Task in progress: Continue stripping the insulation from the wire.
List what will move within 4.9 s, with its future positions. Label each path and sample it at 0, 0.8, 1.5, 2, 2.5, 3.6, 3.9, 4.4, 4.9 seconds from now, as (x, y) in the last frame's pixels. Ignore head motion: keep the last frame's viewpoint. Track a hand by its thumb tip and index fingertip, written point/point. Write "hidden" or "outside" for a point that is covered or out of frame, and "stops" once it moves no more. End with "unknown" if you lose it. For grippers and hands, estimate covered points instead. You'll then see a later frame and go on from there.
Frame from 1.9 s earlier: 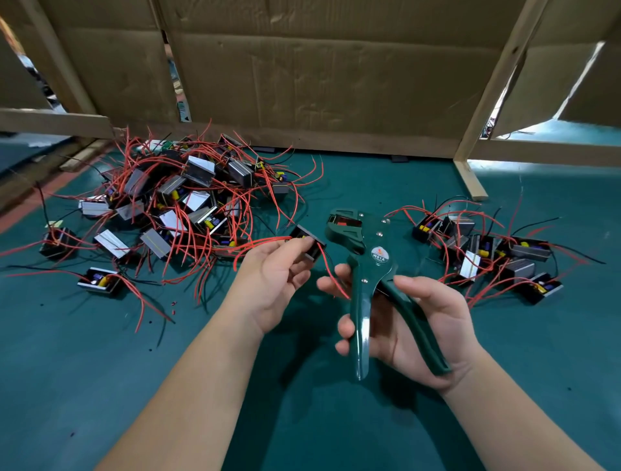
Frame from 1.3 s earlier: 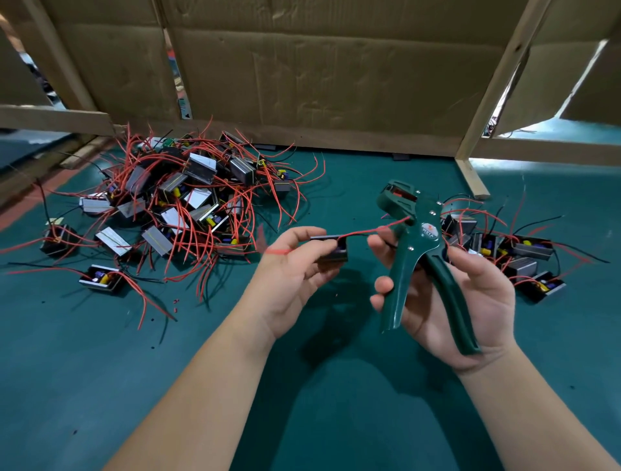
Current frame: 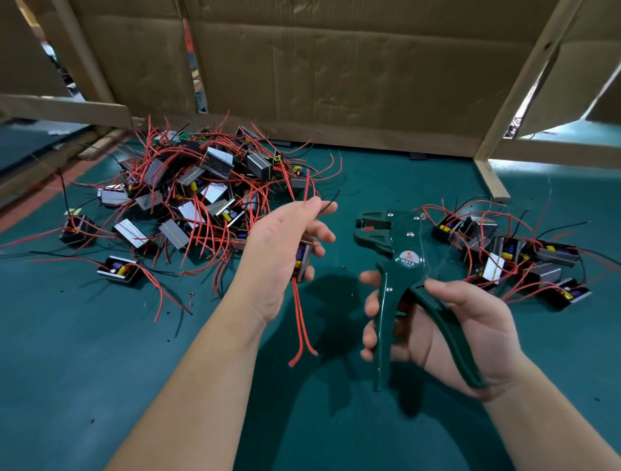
small module with red and black wires: (302, 260) hidden hidden hidden hidden hidden hidden hidden (338, 256)
left hand: (321, 200)/(338, 206) (331, 218)/(342, 222) (330, 217)/(342, 221) (326, 214)/(342, 219) (335, 209)/(344, 223) (330, 227)/(347, 224) (334, 229)/(349, 225) (340, 235)/(354, 230) (299, 198)/(330, 191)
right hand: (426, 296)/(354, 282) (430, 293)/(356, 284) (422, 271)/(364, 300) (424, 271)/(366, 301) (422, 253)/(381, 300) (422, 276)/(369, 302) (424, 270)/(371, 303) (424, 252)/(381, 287) (429, 261)/(342, 283)

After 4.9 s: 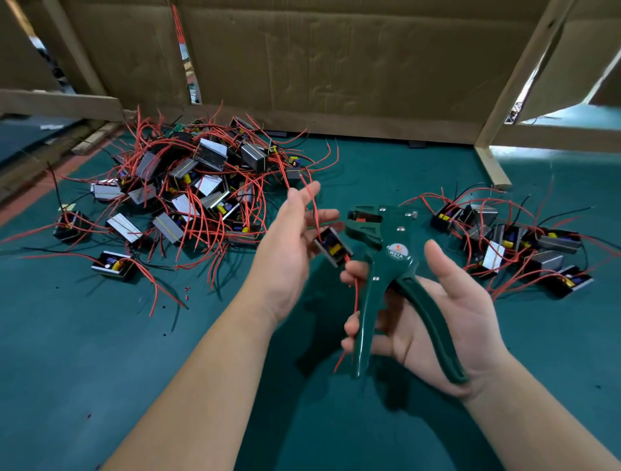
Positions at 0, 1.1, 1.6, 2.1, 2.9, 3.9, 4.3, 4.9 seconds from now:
green wire stripper: (391, 262) (451, 240) (447, 249) (426, 251) (417, 248) (398, 265) (405, 261) (393, 265)
small module with red and black wires: (333, 247) hidden (460, 213) stops
small module with red and black wires: hidden hidden hidden (308, 223) (372, 264) (311, 264) (315, 274) (307, 282)
left hand: (293, 188)/(325, 180) (274, 236)/(286, 214) (254, 248)/(257, 204) (338, 232)/(338, 209) (350, 221)/(355, 225) (336, 216)/(342, 223) (341, 218)/(346, 221) (336, 226)/(337, 234)
right hand: (425, 249)/(338, 274) (438, 257)/(405, 238) (440, 239)/(422, 237) (432, 249)/(394, 248) (444, 260)/(368, 242) (418, 283)/(346, 280) (427, 276)/(354, 273) (413, 282)/(348, 282)

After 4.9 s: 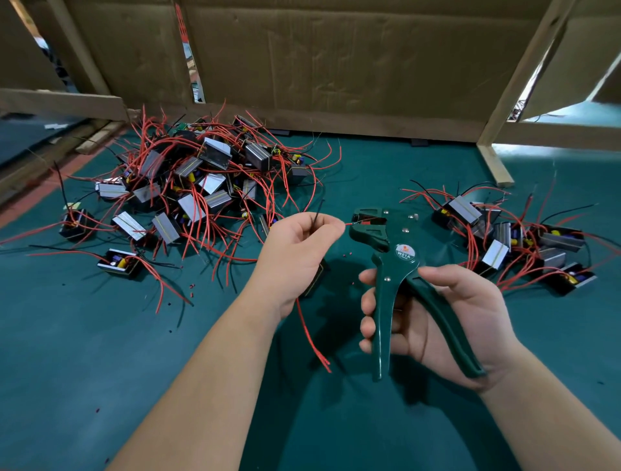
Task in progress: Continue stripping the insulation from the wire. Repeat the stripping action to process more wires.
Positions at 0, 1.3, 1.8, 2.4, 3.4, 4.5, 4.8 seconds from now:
green wire stripper: (399, 262) (402, 268) (436, 248) (390, 273) (382, 271) (462, 235) (439, 242)
small module with red and black wires: (312, 280) hidden hidden hidden (325, 263) (446, 256) (489, 254)
small module with red and black wires: (269, 222) (269, 222) (269, 222) hidden hidden (268, 226) (316, 225)
left hand: (340, 224)/(341, 233) (341, 219)/(346, 222) (322, 222)/(324, 243) (334, 222)/(328, 248) (269, 175)/(323, 190) (276, 229)/(257, 202) (319, 242)/(304, 199)
right hand: (419, 279)/(354, 280) (418, 246)/(369, 301) (441, 243)/(390, 261) (399, 286)/(352, 302) (402, 282)/(329, 291) (424, 262)/(424, 246) (412, 270)/(394, 241)

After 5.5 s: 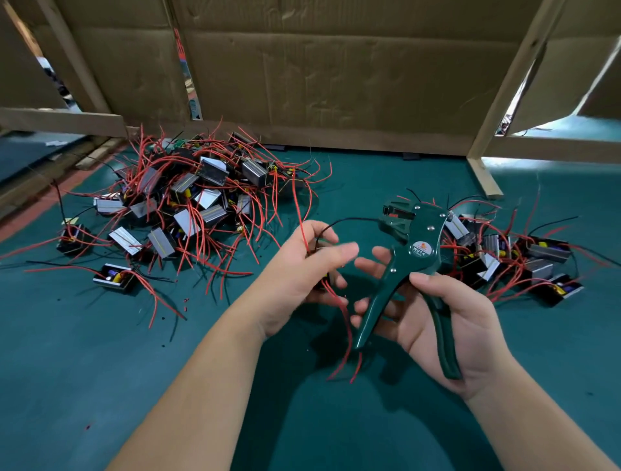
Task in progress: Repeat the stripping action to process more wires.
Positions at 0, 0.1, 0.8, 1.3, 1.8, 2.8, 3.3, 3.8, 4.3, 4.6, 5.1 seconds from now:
green wire stripper: (414, 259) (413, 260) (384, 276) (402, 273) (398, 276) (421, 263) (409, 269) (406, 272) (406, 273) (412, 273) (370, 282)
small module with red and black wires: (321, 270) (323, 268) (300, 258) (301, 256) (301, 255) hidden hidden hidden hidden hidden (320, 263)
left hand: (355, 242)/(342, 245) (343, 222)/(351, 234) (312, 214)/(334, 213) (308, 213)/(331, 209) (309, 212)/(333, 205) (318, 217)/(328, 250) (321, 222)/(333, 233) (320, 220)/(331, 229) (330, 227)/(336, 237) (325, 225)/(335, 237) (313, 217)/(330, 243)
right hand: (406, 283)/(364, 252) (404, 281)/(363, 255) (391, 304)/(332, 281) (386, 293)/(352, 286) (379, 300)/(350, 290) (426, 263)/(379, 271) (413, 286)/(364, 286) (400, 284)/(361, 289) (401, 270)/(365, 294) (414, 261)/(377, 299) (377, 273)/(324, 293)

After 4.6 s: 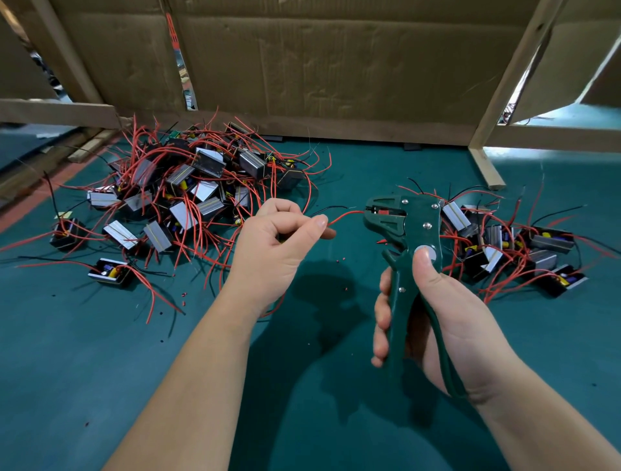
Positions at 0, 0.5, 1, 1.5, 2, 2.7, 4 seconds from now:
green wire stripper: (415, 265) (372, 275) (471, 235) (459, 241) (415, 254) (376, 290) (386, 269)
small module with red and black wires: hidden (320, 255) (446, 201) hidden hidden hidden hidden
small module with red and black wires: hidden hidden hidden hidden hidden (310, 254) (306, 277)
left hand: (325, 216)/(335, 228) (312, 208)/(330, 235) (283, 223)/(288, 200) (257, 241)/(262, 243) (362, 282)/(374, 270) (305, 208)/(324, 201) (319, 209)/(322, 221)
right hand: (418, 252)/(379, 292) (379, 265)/(324, 286) (440, 243)/(429, 234) (424, 253)/(428, 249) (425, 263)/(360, 251) (375, 318)/(319, 303) (395, 287)/(333, 282)

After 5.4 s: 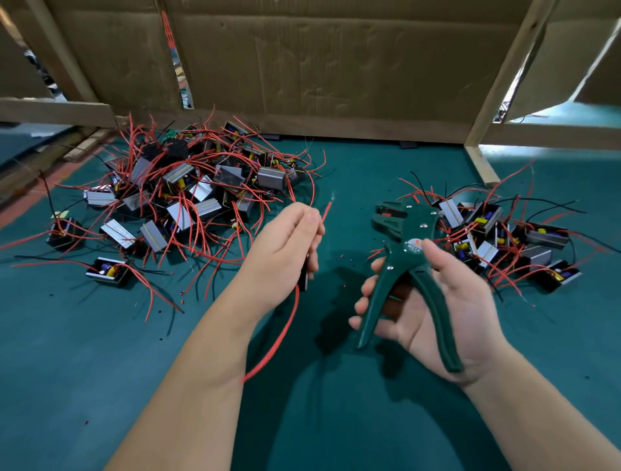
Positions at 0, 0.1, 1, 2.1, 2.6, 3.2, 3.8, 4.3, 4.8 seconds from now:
green wire stripper: (408, 257) (412, 256) (387, 270) (392, 273) (368, 274) (437, 245) (397, 260) (387, 276) (398, 261)
small module with red and black wires: (304, 275) (300, 279) hidden hidden (324, 264) (483, 255) stops
small module with red and black wires: hidden hidden hidden hidden hidden hidden hidden (327, 266) (301, 262)
left hand: (314, 214)/(320, 234) (312, 217)/(316, 214) (325, 226)/(339, 220) (323, 222)/(330, 220) (309, 208)/(329, 221) (249, 229)/(250, 224) (341, 260)/(369, 264) (339, 226)/(348, 238) (300, 200)/(302, 211)
right hand: (416, 240)/(369, 269) (419, 241)/(372, 269) (401, 283)/(346, 293) (383, 266)/(361, 305) (377, 270)/(325, 297) (410, 257)/(410, 251) (418, 255)/(346, 257) (397, 301)/(321, 284) (417, 288)/(339, 264)

